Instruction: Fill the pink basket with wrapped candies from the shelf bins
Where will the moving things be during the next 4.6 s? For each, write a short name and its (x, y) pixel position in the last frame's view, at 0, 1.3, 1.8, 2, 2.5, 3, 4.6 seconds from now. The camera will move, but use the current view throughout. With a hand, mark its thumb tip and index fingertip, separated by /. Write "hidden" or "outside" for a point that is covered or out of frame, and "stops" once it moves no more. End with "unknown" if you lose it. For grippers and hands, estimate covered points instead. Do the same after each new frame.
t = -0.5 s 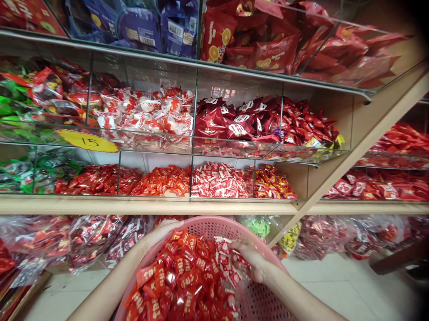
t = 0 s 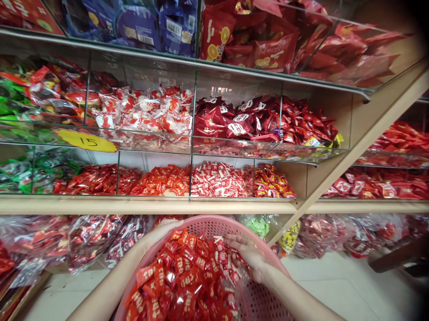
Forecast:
right hand: (227, 241)/(228, 237) (228, 233)/(224, 233) (229, 230)/(222, 232) (228, 229)/(222, 231) (223, 188)/(231, 178) (211, 188)/(225, 175) (229, 165)/(235, 162)

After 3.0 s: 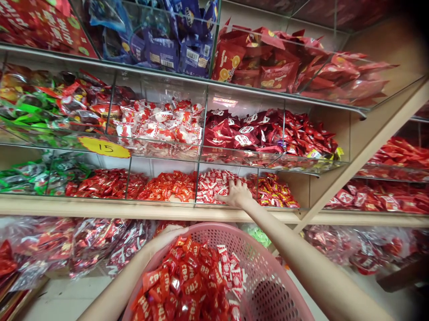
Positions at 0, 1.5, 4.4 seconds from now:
right hand: (217, 195)/(230, 182) (234, 173)/(240, 170) unknown

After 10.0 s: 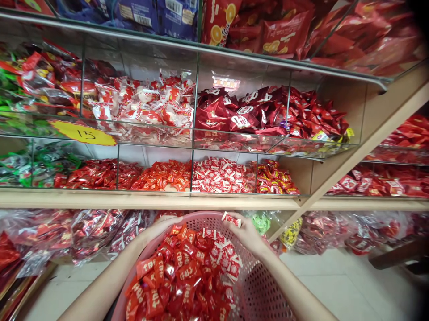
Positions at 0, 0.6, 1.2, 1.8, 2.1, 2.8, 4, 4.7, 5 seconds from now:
handful of red-and-white wrapped candies: (231, 220) (227, 230) (225, 233) (222, 235) (223, 235) (223, 237) (220, 233) hidden hidden
right hand: (227, 221)/(223, 217) (228, 231)/(223, 226) (222, 228)/(221, 229) (221, 232)/(219, 234) unknown

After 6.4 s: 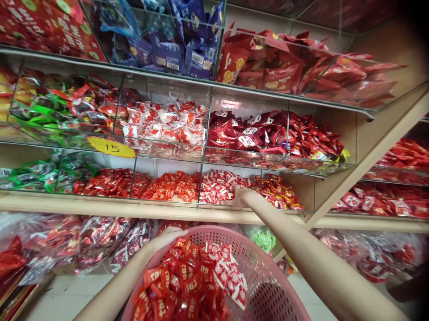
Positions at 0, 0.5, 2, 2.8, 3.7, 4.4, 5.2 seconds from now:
handful of red-and-white wrapped candies: hidden (237, 190) (225, 239) (225, 246) (220, 249) (224, 250) hidden
right hand: (222, 200)/(235, 188) (228, 203)/(234, 188) (224, 238)/(222, 245) (227, 238)/(230, 245) (222, 251)/(223, 252) (228, 238)/(225, 240) (230, 227)/(225, 224)

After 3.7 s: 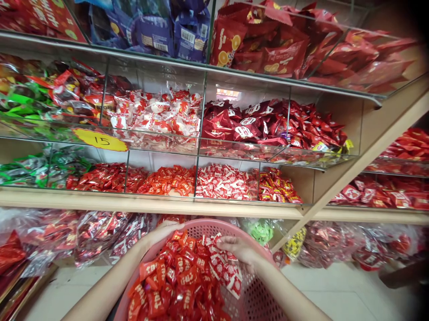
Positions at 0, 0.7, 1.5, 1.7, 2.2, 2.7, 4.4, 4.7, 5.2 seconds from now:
handful of red-and-white wrapped candies: hidden hidden hidden hidden hidden (232, 184) (224, 224) (226, 237) (224, 240)
right hand: (218, 245)/(220, 245) (225, 231)/(222, 233) (226, 221)/(222, 218) (234, 194)/(235, 185) (218, 197)/(233, 180) (216, 193)/(231, 180) (220, 228)/(215, 227) (223, 243)/(221, 231) (224, 242)/(222, 239)

